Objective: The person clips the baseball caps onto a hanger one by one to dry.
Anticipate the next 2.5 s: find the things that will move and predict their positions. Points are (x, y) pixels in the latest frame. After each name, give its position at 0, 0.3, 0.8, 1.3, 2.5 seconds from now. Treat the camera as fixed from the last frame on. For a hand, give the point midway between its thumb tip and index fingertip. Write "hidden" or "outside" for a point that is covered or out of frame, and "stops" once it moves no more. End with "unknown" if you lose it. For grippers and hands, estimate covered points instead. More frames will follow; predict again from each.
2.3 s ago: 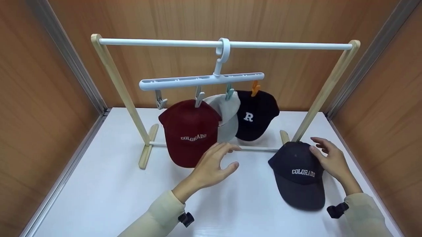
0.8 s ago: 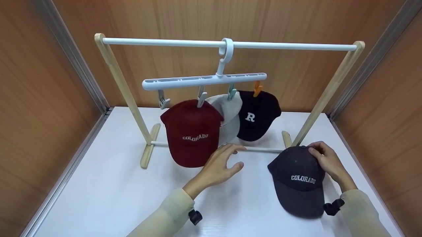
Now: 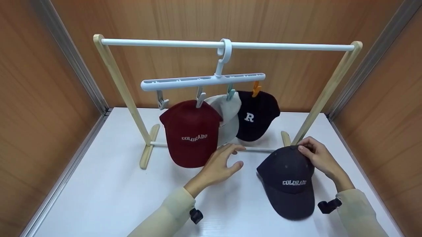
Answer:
dark gray Colorado baseball cap: (288, 182) (281, 179) (269, 176) (262, 172) (245, 175)
right hand: (294, 147) (290, 145) (280, 144) (272, 143) (253, 145)

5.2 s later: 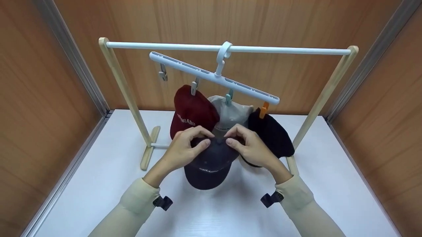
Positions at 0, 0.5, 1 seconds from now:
dark gray Colorado baseball cap: (210, 163) (213, 156) (211, 151)
left hand: (209, 140) (209, 132) (209, 127)
right hand: (223, 140) (224, 131) (222, 126)

